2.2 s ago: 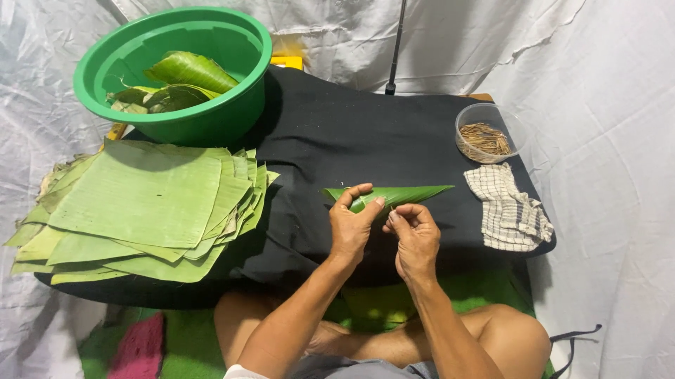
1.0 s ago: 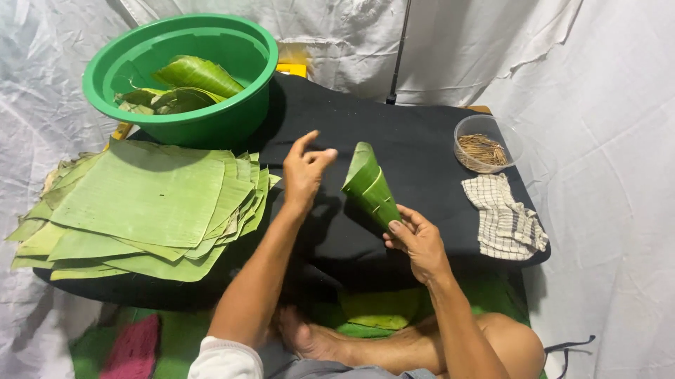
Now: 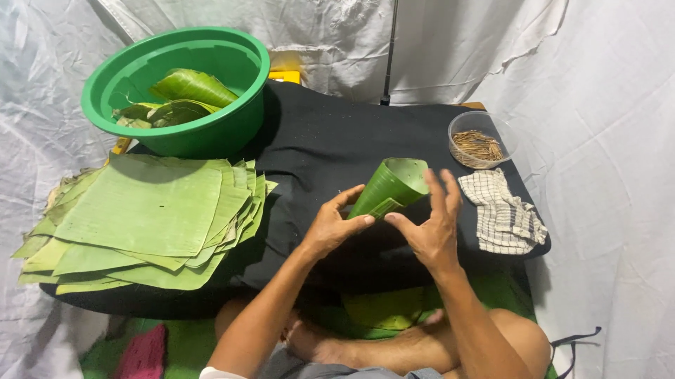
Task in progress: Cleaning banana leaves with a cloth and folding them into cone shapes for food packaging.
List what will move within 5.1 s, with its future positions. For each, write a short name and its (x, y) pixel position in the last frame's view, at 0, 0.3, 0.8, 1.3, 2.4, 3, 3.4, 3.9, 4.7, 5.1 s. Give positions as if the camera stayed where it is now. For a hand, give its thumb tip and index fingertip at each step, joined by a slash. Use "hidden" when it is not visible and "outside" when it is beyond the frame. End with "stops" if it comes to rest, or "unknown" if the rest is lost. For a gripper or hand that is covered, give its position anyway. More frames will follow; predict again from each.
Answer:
banana leaf cone: (388, 191) (386, 200) (389, 205) (384, 220) (393, 182) (395, 196) (387, 193) (388, 185) (383, 168) (408, 185)
left hand: (372, 222)/(361, 186) (373, 238)/(370, 183) (369, 228)/(370, 189) (361, 252)/(371, 205) (359, 216)/(362, 197) (364, 222)/(361, 199) (360, 210)/(361, 201) (366, 215)/(360, 194) (380, 211)/(370, 189) (379, 215)/(369, 180)
right hand: (385, 218)/(427, 174) (383, 223)/(397, 214) (402, 213)/(405, 201) (402, 219)/(405, 200) (443, 180)/(419, 175) (415, 189)/(416, 201) (399, 200)/(404, 200) (411, 190)/(428, 174) (381, 212)/(390, 192) (392, 220)/(397, 203)

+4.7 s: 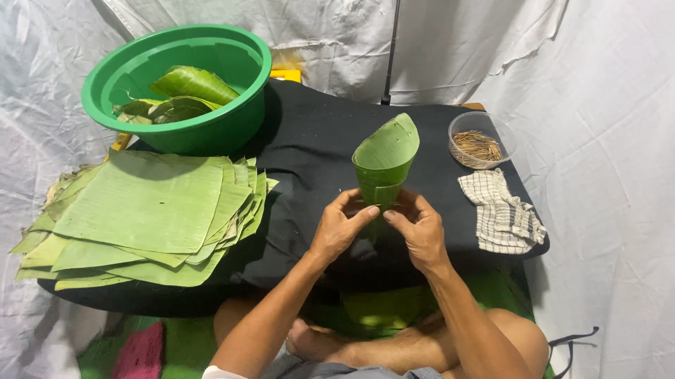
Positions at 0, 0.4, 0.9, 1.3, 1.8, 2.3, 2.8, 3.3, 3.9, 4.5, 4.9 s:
banana leaf cone: (384, 168) (408, 186) (401, 210) (364, 215) (359, 187) (374, 168) (316, 115) outside (195, 35) (199, 64) (193, 82)
left hand: (381, 212)/(370, 190) (380, 216)/(369, 181) (373, 216)/(368, 187) (370, 223)/(360, 190) (371, 222)/(362, 194) (372, 216)/(359, 188) (316, 157)/(302, 128) (223, 52)/outside (222, 85)/(218, 67) (224, 94)/(221, 108) (222, 90)/(218, 104)
right hand: (381, 213)/(390, 192) (392, 221)/(398, 204) (388, 218)/(394, 199) (383, 216)/(386, 194) (378, 217)/(387, 192) (379, 215)/(384, 196) (338, 161)/(342, 139) (244, 55)/(232, 31) (236, 84)/(236, 67) (247, 93)/(252, 82) (236, 133)/(235, 119)

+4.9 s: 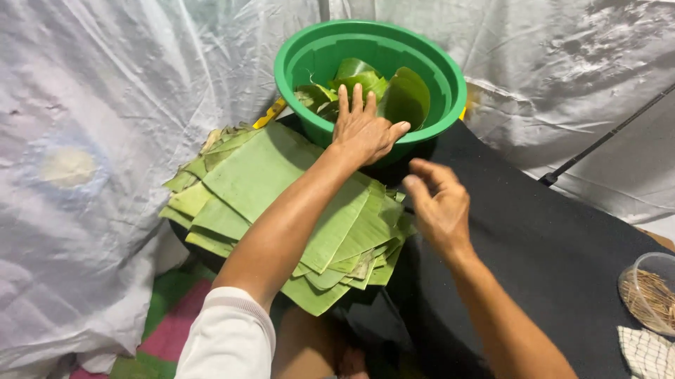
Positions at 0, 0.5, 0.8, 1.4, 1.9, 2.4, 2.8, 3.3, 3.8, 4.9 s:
rectangular banana leaf sheet: (276, 189) (276, 189) (300, 197) (297, 197) (330, 206) (502, 302) (542, 342) (530, 338) (560, 353) (528, 334)
white checkered cloth: (648, 354) (648, 354) (648, 354) (648, 354) (648, 354) (648, 354) outside outside (490, 280) (537, 315)
left hand: (406, 124)/(385, 129) (313, 130)/(313, 115) (255, 165)/(244, 143) (246, 156)/(244, 154) (263, 159)/(262, 158) (424, 256)/(425, 245) (458, 287)/(457, 269) (445, 293)/(457, 278) (461, 308)/(458, 277) (462, 307)/(458, 275)
right hand: (408, 183)/(412, 166) (378, 221)/(384, 197) (366, 219)/(381, 197) (357, 213)/(368, 203) (404, 223)/(405, 218) (569, 318)/(570, 313) (634, 364)/(645, 360) outside (509, 291)/(516, 276) (604, 353)/(623, 340)

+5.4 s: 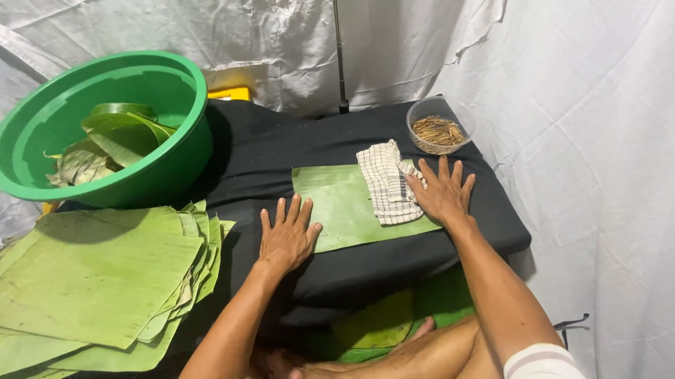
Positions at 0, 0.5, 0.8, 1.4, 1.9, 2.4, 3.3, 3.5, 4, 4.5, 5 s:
rectangular banana leaf sheet: (361, 205) (352, 199) (362, 200) (378, 200) (359, 205) (380, 200) (377, 200) (376, 200) (356, 208) (368, 205) (371, 208)
white checkered cloth: (390, 183) (384, 174) (407, 168) (331, 196) (406, 180) (336, 208) (406, 186) (344, 191) (373, 180) (431, 188) (465, 198)
right hand: (411, 175)/(425, 163) (383, 197)/(390, 172) (419, 182)/(416, 168) (324, 210)/(328, 189) (409, 186)/(401, 175) (340, 211)/(333, 198) (411, 186)/(406, 172) (342, 186)/(338, 177) (370, 180)/(371, 167) (435, 191)/(429, 179) (450, 187)/(447, 180)

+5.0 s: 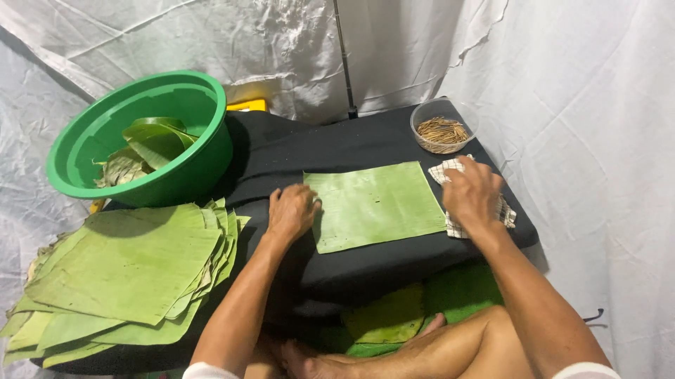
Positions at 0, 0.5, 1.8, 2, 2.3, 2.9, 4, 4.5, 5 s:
rectangular banana leaf sheet: (372, 205) (373, 206) (359, 195) (358, 193) (352, 194) (361, 197) (370, 192) (357, 194) (363, 194)
white checkered cloth: (466, 194) (475, 192) (453, 189) (455, 184) (370, 191) (370, 184) (336, 184) (397, 163) (344, 188)
left hand: (319, 205)/(315, 194) (305, 185)/(309, 176) (300, 219)/(303, 206) (303, 218)/(303, 201) (310, 218)/(306, 199) (315, 222)/(310, 203) (309, 223)/(304, 202) stops
right hand: (449, 182)/(446, 175) (415, 171)/(408, 160) (451, 199)/(453, 182) (465, 186)/(461, 174) (381, 190)/(374, 176) (359, 194)/(362, 181) (327, 187)/(331, 172) (393, 164)/(393, 154) (348, 184)/(342, 174)

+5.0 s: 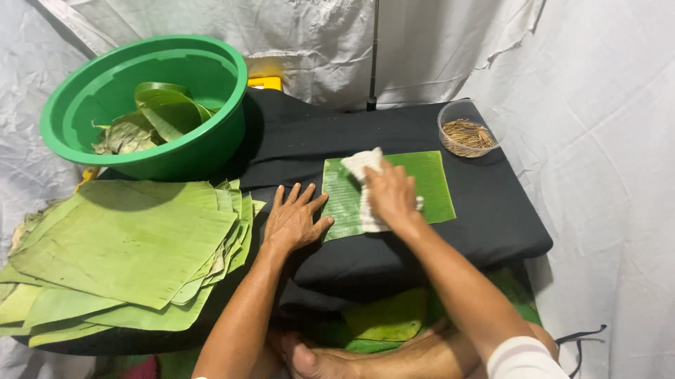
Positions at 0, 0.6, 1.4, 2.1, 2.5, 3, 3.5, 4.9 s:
rectangular banana leaf sheet: (388, 194) (379, 196) (382, 194) (383, 190) (379, 192) (367, 223) (368, 227) (363, 188)
white checkered cloth: (370, 186) (426, 175) (431, 189) (482, 198) (482, 198) (482, 198) (482, 198) (461, 193)
left hand: (331, 219)/(324, 195) (330, 221)/(324, 198) (330, 219)/(323, 196) (328, 215)/(325, 193) (331, 198)/(313, 168) (314, 204)/(334, 184) (315, 189)/(335, 194) (312, 208)/(315, 185)
right hand: (371, 182)/(365, 170) (425, 168)/(426, 163) (425, 185)/(429, 175) (437, 200)/(439, 188) (434, 205)/(437, 191) (423, 200)/(432, 177) (373, 200)/(371, 181) (456, 203)/(464, 182)

